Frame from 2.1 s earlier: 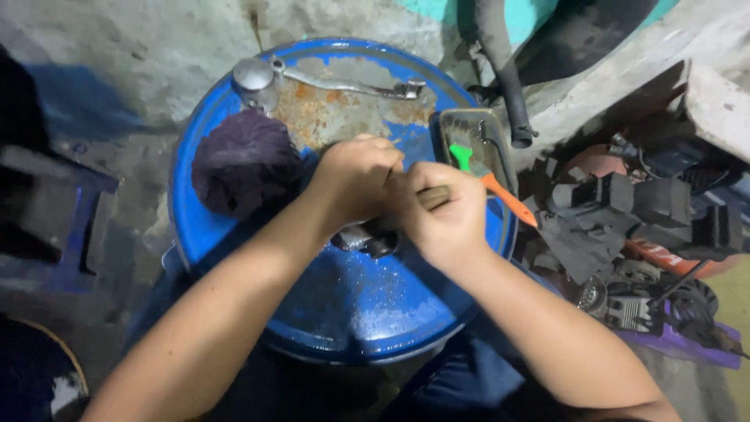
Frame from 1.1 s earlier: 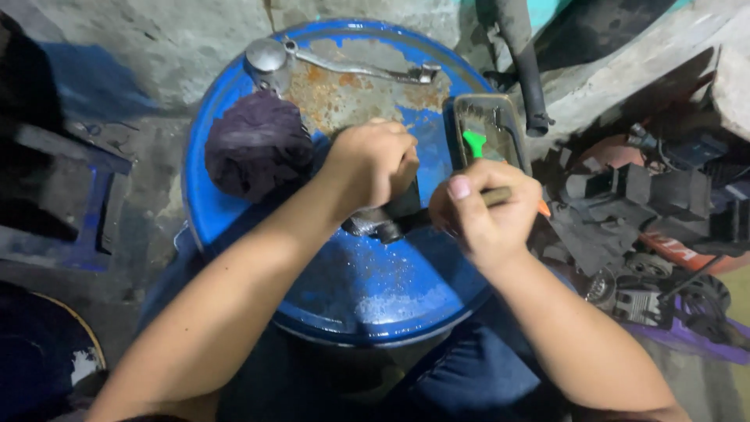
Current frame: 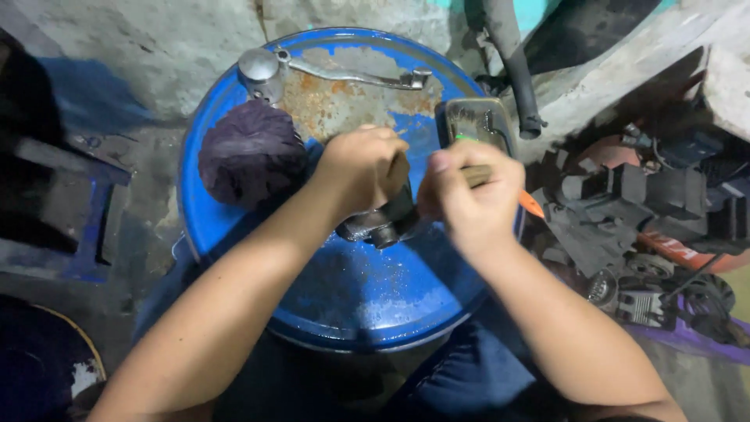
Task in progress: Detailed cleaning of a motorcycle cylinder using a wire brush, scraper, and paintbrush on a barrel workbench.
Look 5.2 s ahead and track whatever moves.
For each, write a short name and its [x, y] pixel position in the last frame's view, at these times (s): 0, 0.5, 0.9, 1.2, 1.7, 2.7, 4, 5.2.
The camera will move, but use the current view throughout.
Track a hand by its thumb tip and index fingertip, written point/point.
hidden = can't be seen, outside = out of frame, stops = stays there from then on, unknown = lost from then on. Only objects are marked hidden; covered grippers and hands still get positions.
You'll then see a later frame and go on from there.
wooden-handled wire brush: [434, 202] [418, 204] [415, 199] [420, 197] [404, 197] [412, 203] [412, 193] [419, 209]
right hand: [429, 152]/[430, 189] [404, 173]/[414, 202] [401, 167]/[409, 193] [410, 161]/[418, 183] [392, 167]/[401, 187] [392, 177]/[405, 194] [404, 157]/[408, 182] [416, 171]/[419, 203]

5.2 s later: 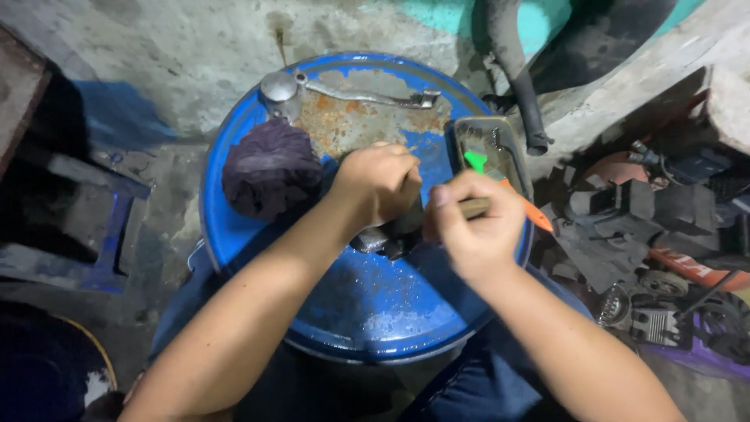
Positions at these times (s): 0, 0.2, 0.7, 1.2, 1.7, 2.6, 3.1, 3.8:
wooden-handled wire brush: [434, 220] [417, 218] [431, 211] [432, 216] [418, 218] [433, 212] stops
right hand: [430, 185]/[433, 215] [413, 187]/[418, 208] [434, 173]/[435, 195] [420, 182]/[427, 203] [400, 189]/[412, 209] [422, 180]/[427, 202] [435, 176]/[437, 198] [434, 173]/[436, 191]

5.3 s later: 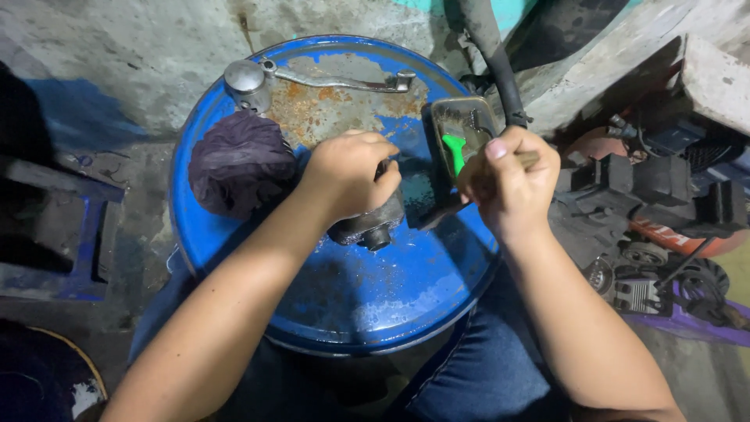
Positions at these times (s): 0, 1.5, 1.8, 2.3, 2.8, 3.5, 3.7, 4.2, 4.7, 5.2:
wooden-handled wire brush: [471, 193] [377, 243] [382, 240] [380, 241] [367, 248] [367, 239] [380, 230] [364, 229] [400, 235] [391, 239]
right hand: [490, 141]/[490, 166] [347, 232]/[373, 262] [359, 223]/[377, 265] [368, 221]/[379, 260] [343, 239]/[361, 277] [362, 224]/[376, 261] [385, 184]/[394, 230] [353, 204]/[372, 252] [413, 198]/[422, 242] [389, 207]/[398, 252]

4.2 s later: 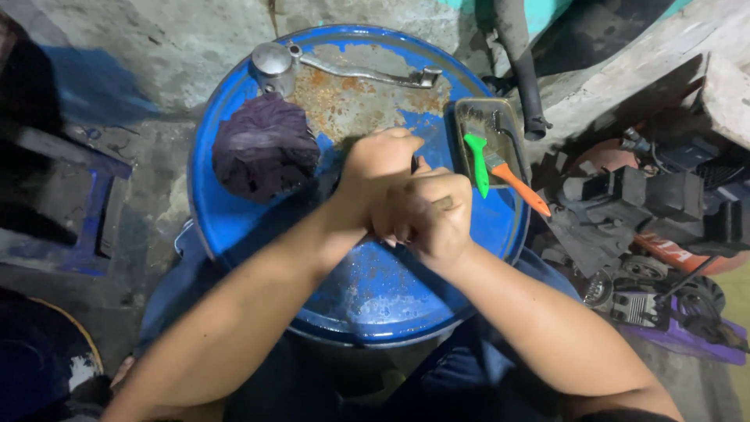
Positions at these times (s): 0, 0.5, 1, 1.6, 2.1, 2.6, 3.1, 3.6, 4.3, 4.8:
wooden-handled wire brush: [401, 218] [432, 227] [424, 231] [428, 227] [418, 237] [447, 225] [474, 226] [448, 254] [407, 248] [406, 243]
finned metal motorcycle cylinder: [380, 204] [383, 203] [383, 203] [385, 203] [384, 203] [385, 198] [379, 193] [380, 191] stops
left hand: [422, 160]/[418, 149] [430, 162]/[424, 146] [428, 161]/[426, 146] [428, 158]/[423, 142] [425, 159]/[420, 144] [419, 153]/[404, 140] [419, 164]/[400, 123] [432, 168]/[427, 124] [425, 165]/[417, 142] [411, 163]/[415, 156]
right hand: [395, 192]/[403, 243] [450, 191]/[452, 236] [426, 198]/[427, 245] [443, 188]/[441, 232] [414, 215]/[416, 256] [484, 188]/[467, 226] [509, 205]/[507, 207] [485, 291]/[487, 274] [422, 263]/[434, 262] [423, 256]/[435, 251]

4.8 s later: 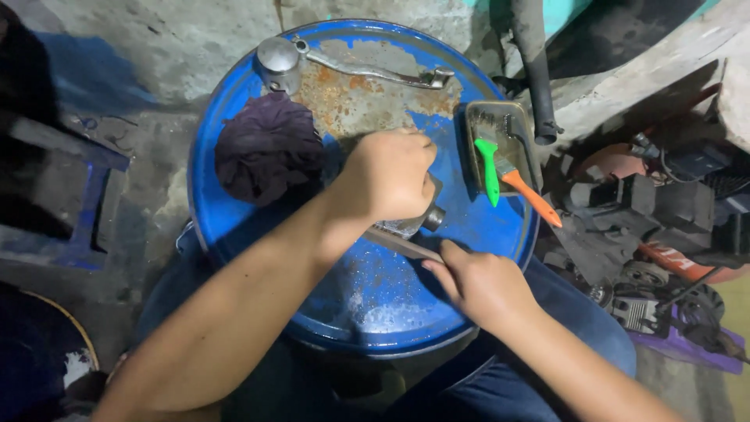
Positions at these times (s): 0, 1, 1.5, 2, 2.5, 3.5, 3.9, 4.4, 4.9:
wooden-handled wire brush: [416, 252] [419, 255] [425, 256] [433, 259] [430, 255] [421, 251] [409, 248] [402, 242] [416, 251]
left hand: [424, 171]/[428, 163] [422, 180]/[423, 172] [423, 178]/[431, 162] [423, 177]/[431, 158] [421, 179]/[420, 169] [426, 174]/[424, 163] [428, 176]/[425, 159] [435, 176]/[423, 164] [441, 178]/[414, 181]
right hand: [433, 266]/[445, 261] [437, 274]/[447, 257] [450, 279]/[468, 260] [463, 282]/[481, 269] [456, 276]/[480, 268] [439, 267]/[466, 268] [419, 260]/[441, 257] [413, 256]/[437, 254] [429, 266]/[451, 264]

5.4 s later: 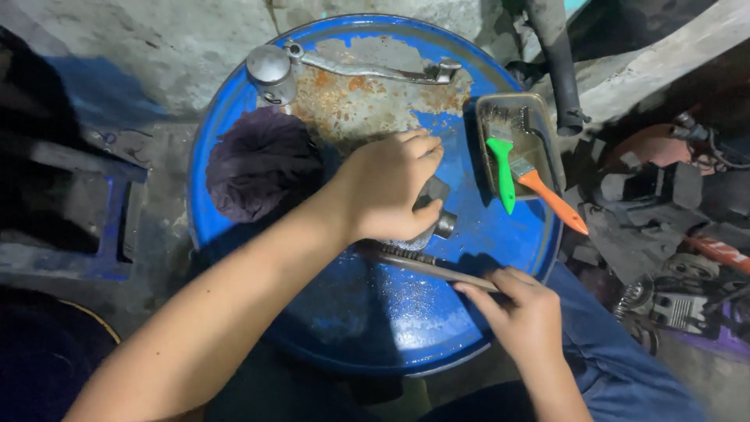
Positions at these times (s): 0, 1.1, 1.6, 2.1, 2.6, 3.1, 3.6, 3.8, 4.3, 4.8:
wooden-handled wire brush: [443, 273] [444, 268] [424, 259] [403, 253] [440, 263] [442, 263] [416, 252] [425, 259] [435, 252] [480, 250]
left hand: [437, 202]/[442, 150] [444, 187]/[432, 154] [432, 183]/[430, 150] [432, 178]/[416, 175] [431, 183]/[421, 168] [425, 180]/[433, 147] [420, 177]/[428, 159] [435, 177]/[430, 152] [442, 179]/[426, 152] [443, 182]/[429, 144]
right hand: [458, 291]/[482, 292] [472, 289]/[488, 282] [438, 277]/[461, 269] [418, 269]/[447, 273] [469, 286]/[491, 278] [468, 285]/[492, 275] [433, 269]/[455, 260] [438, 275]/[460, 268] [447, 264]/[471, 253] [502, 262]/[529, 249]

